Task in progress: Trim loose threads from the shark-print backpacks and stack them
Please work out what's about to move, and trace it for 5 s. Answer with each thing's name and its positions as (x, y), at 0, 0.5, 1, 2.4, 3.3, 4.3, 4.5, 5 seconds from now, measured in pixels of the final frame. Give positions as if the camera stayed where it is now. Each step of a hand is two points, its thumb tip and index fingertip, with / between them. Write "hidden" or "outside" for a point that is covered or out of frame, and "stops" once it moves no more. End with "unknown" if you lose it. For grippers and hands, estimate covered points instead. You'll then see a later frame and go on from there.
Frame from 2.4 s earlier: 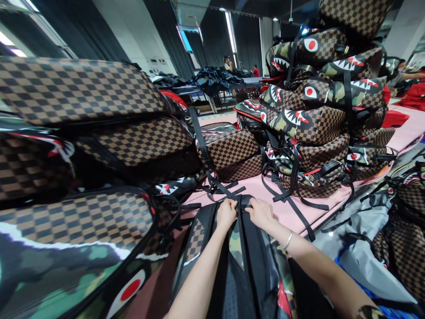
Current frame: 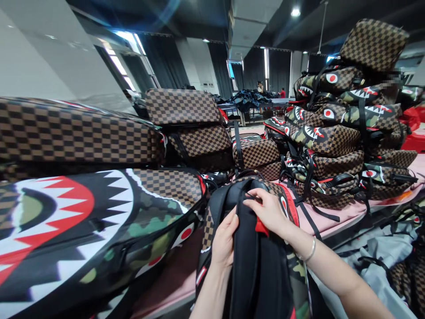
checkered camo shark-print backpack: (254, 261) (249, 261) (248, 263) (248, 262) (247, 263) (246, 255) stops
thread snips with red ribbon: (252, 198) (249, 206) (247, 209) (243, 209) (251, 197) (242, 200) stops
left hand: (239, 216)/(241, 204) (237, 216)/(239, 210) (237, 218)/(238, 210) (237, 218)/(238, 209) (236, 221)/(238, 210) (230, 219)/(232, 206) stops
right hand: (247, 199)/(246, 196) (256, 208)/(252, 204) (254, 210)/(250, 207) (250, 207)/(248, 208) (244, 199)/(246, 205) (247, 201)/(247, 200) stops

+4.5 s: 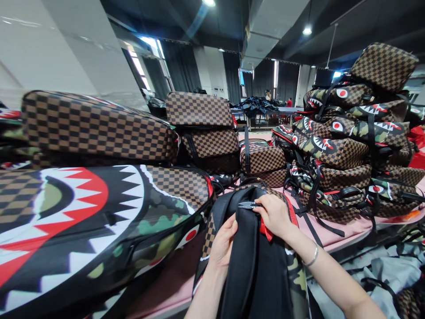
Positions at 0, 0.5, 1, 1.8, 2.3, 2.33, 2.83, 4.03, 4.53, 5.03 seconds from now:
checkered camo shark-print backpack: (254, 264) (255, 265) (255, 257) (257, 266) (258, 255) (257, 255) (257, 255) (254, 263) (274, 253) (273, 216)
thread snips with red ribbon: (250, 206) (251, 205) (290, 212) (293, 218) (294, 221) (294, 219) (285, 212) hidden hidden hidden
left hand: (240, 224)/(241, 211) (240, 224)/(243, 210) (247, 221)/(243, 210) (266, 234)/(270, 230) (278, 209)/(276, 206) (278, 208)/(276, 205) (274, 204)/(271, 203) (220, 234)/(217, 234) (229, 253)/(229, 246) (225, 211)/(219, 200)
right hand: (256, 207)/(255, 206) (257, 205)/(256, 206) (288, 216)/(288, 209) unknown

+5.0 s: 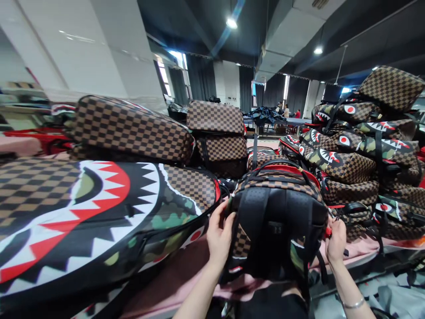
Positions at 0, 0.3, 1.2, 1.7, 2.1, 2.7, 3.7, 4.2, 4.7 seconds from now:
checkered camo shark-print backpack: (278, 223) (272, 231) (271, 232) (271, 232) (270, 238) (287, 215) (289, 213) (263, 223) hidden
thread snips with red ribbon: hidden (322, 230) (223, 205) (217, 204) (231, 199) (330, 213) (329, 200) (318, 214) (324, 166)
left hand: (233, 214)/(228, 203) (231, 211)/(226, 207) (227, 211)/(229, 212) (228, 212)/(229, 213) (225, 211)/(226, 213) (309, 190)/(312, 181) (315, 175)/(310, 182) unknown

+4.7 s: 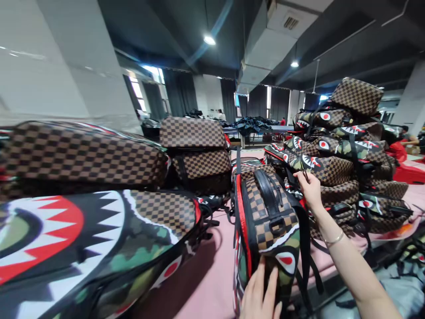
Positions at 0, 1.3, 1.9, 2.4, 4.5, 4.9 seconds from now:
checkered camo shark-print backpack: hidden (274, 244) (272, 244) (271, 245) (274, 267) (274, 280)
thread snips with red ribbon: (305, 175) (288, 215) (284, 205) (286, 202) hidden hidden
right hand: (298, 173)/(293, 177) (289, 221)/(289, 218) (287, 220)/(287, 216) (288, 218)/(288, 213) (325, 216)/(320, 221) unknown

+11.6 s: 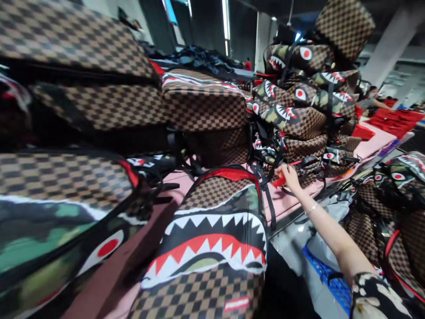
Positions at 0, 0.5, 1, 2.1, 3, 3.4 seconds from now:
thread snips with red ribbon: (280, 175) (281, 240) (296, 228) (304, 255) (306, 242) (300, 244)
checkered camo shark-print backpack: hidden (221, 238) (218, 241) (236, 232) (243, 230) (239, 234)
right hand: (284, 161)/(280, 170) (278, 236)/(271, 233) (291, 221)/(287, 225) (300, 256)/(299, 256) (305, 245)/(304, 244) (302, 247)/(299, 243)

